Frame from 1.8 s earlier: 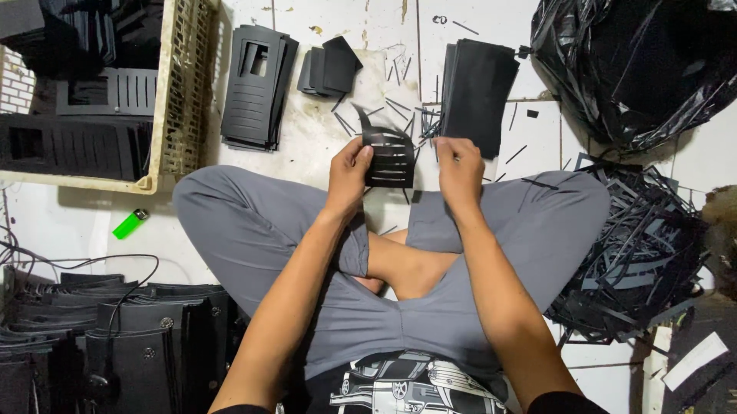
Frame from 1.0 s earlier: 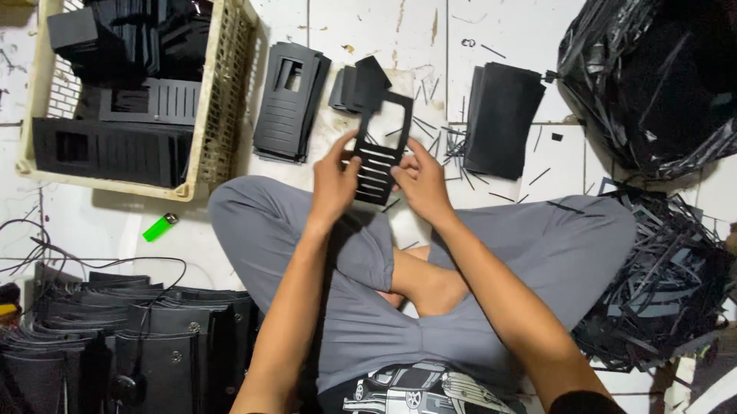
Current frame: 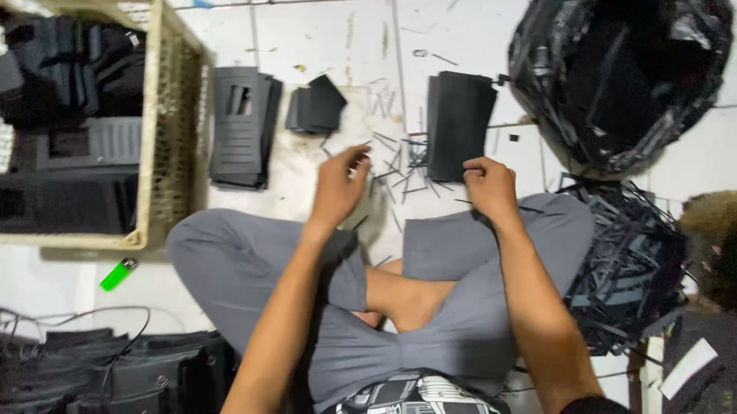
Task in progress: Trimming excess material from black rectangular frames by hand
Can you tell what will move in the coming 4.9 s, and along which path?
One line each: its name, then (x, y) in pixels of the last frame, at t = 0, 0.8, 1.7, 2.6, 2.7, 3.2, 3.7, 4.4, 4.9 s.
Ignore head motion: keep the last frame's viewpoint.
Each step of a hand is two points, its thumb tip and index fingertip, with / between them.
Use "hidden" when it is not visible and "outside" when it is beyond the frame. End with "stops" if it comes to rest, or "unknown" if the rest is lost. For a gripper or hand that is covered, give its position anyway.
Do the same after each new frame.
black slotted panel with window: (462, 127) (455, 150) (387, 196) (390, 200) (393, 197) (401, 198) (397, 195) (389, 184) (384, 183)
left hand: (365, 165)/(369, 149) (425, 148)/(424, 155) (390, 193)/(386, 189) (379, 175)/(381, 175) (382, 184)/(382, 185) (386, 187)/(378, 199) (386, 190)/(387, 193) (390, 186)/(384, 182) (376, 178)/(377, 175)
right hand: (472, 176)/(463, 168) (457, 163)/(461, 143) (391, 197)/(396, 201) (398, 194)/(395, 195) (402, 190)/(399, 187) (399, 197)/(401, 194) (402, 198)/(406, 205) (402, 190)/(400, 191) (398, 190)/(400, 181)

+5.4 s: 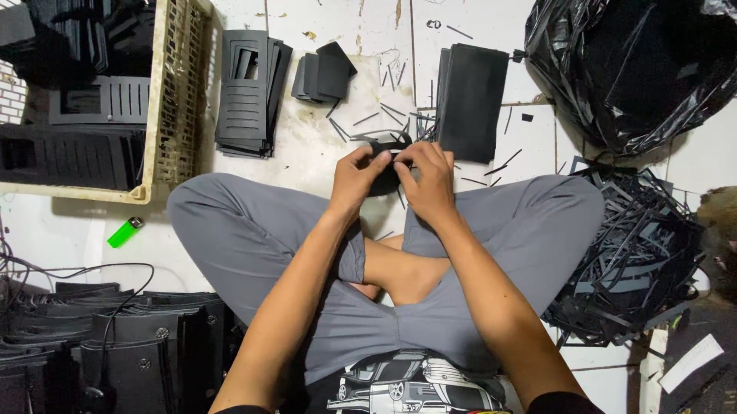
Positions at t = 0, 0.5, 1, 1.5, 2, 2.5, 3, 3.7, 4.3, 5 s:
left hand: (390, 156)/(385, 155) (384, 161)/(381, 150) (385, 160)/(382, 150) (375, 158)/(375, 151) (386, 162)/(383, 158) (394, 167)/(393, 165) (393, 164)/(389, 160) (380, 151)/(380, 152) (386, 167)/(382, 149) (381, 165)/(385, 160)
right hand: (393, 164)/(394, 163) (428, 154)/(426, 147) (406, 153)/(406, 149) (432, 144)/(425, 145) (403, 166)/(402, 164) (406, 170)/(409, 177) (403, 164)/(402, 170) (399, 163)/(405, 153) (395, 159)/(397, 160) (392, 163)/(393, 163)

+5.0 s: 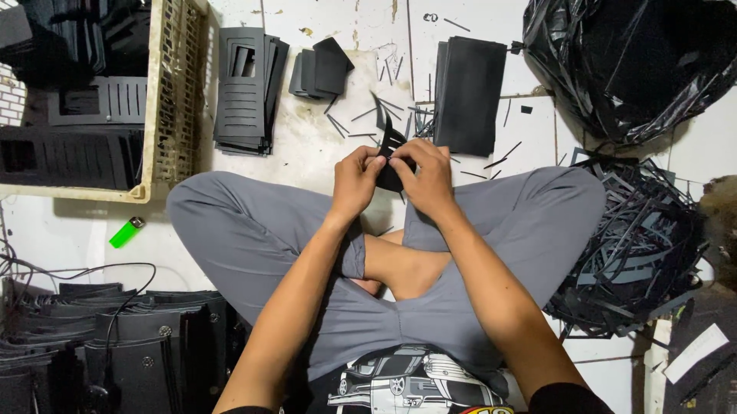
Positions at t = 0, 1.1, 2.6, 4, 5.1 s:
right hand: (390, 159)/(390, 159) (443, 137)/(443, 134) (396, 158)/(395, 159) (450, 131)/(445, 131) (395, 161)/(397, 162)

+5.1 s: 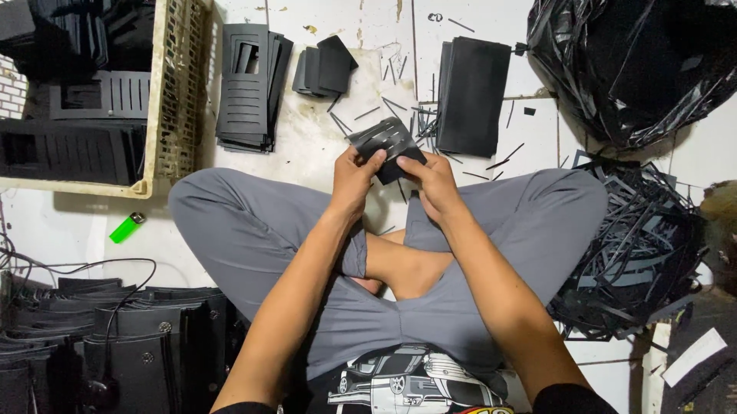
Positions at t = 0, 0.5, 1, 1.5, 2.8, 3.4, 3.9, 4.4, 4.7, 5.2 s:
black slotted panel with window: (388, 149) (383, 145) (384, 148) (387, 143) (377, 139) (383, 140) (392, 161) (273, 97) (238, 82) (237, 84)
left hand: (384, 152)/(379, 143) (379, 150)/(374, 143) (378, 148)/(371, 138) (393, 152)/(387, 157) (380, 148)/(373, 144) (388, 153)/(373, 128) (379, 191)/(373, 144) (253, 126)/(235, 74) (217, 114)/(202, 91) (221, 122)/(200, 108)
right hand: (397, 160)/(399, 162) (387, 158)/(387, 149) (448, 135)/(443, 132) (398, 162)/(399, 167) (392, 159)/(397, 135) (443, 136)/(434, 139) (419, 158)/(453, 133) (296, 102)/(312, 52) (263, 100)/(270, 71) (291, 120)/(281, 99)

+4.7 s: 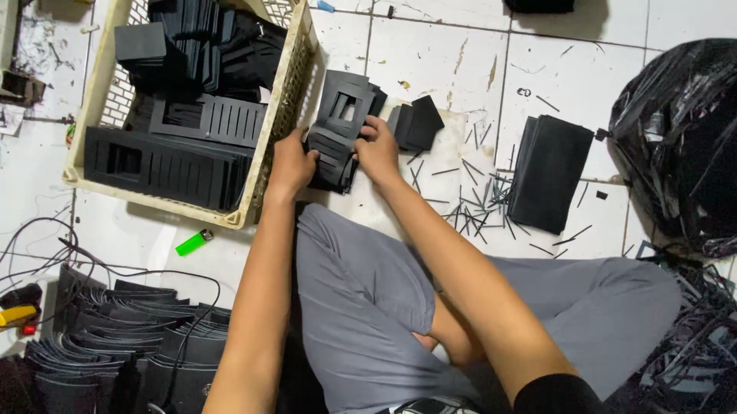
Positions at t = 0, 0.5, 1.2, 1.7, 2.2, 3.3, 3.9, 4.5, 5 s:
black die-cut panel with window: (554, 174) (554, 174) (554, 174) (552, 178) (552, 177) (443, 201) (444, 228) (455, 239) (459, 255)
small black rectangular cutout: hidden hidden hidden hidden hidden hidden (502, 183) (434, 123) (434, 123)
left hand: (316, 151)/(306, 128) (318, 160)/(300, 142) (536, 223)/(537, 196) (534, 219)/(539, 199) (539, 219)/(545, 199) (435, 191)/(437, 190) (433, 198)/(444, 205) (454, 205)/(456, 221) (480, 232)/(472, 239)
right hand: (358, 145)/(369, 118) (393, 175)/(387, 153) (560, 223)/(566, 211) (575, 218)/(574, 207) (573, 205)/(584, 203) (479, 240)/(502, 210) (490, 192)/(495, 211) (473, 196)/(464, 197) (488, 226)/(484, 224)

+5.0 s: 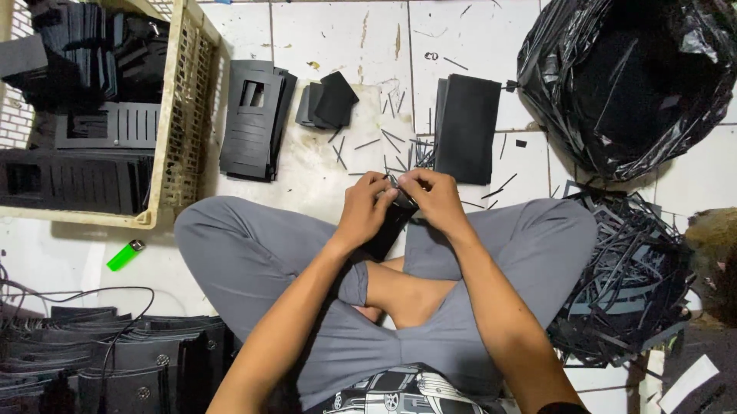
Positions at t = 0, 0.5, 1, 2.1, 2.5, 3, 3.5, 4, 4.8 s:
black die-cut panel with window: (388, 219) (388, 221) (379, 205) (351, 177) (356, 166) (358, 163) (297, 156) (384, 187) (380, 175)
thin black border offcut: hidden hidden hidden hidden hidden hidden (428, 195) (395, 231) (395, 231)
left hand: (394, 190)/(390, 199) (396, 189)/(390, 197) (366, 166)/(370, 171) (300, 133)/(308, 139) (334, 142)/(335, 137) (374, 173)/(364, 178) (296, 151)/(294, 150) (365, 168)/(368, 175) (388, 178)/(383, 176)
right hand: (402, 183)/(399, 183) (405, 183)/(400, 187) (404, 176)/(400, 170) (410, 173)/(421, 143) (396, 190)/(392, 183) (403, 191)/(385, 179) (390, 230)/(388, 239) (397, 183)/(396, 177) (403, 178)/(400, 187)

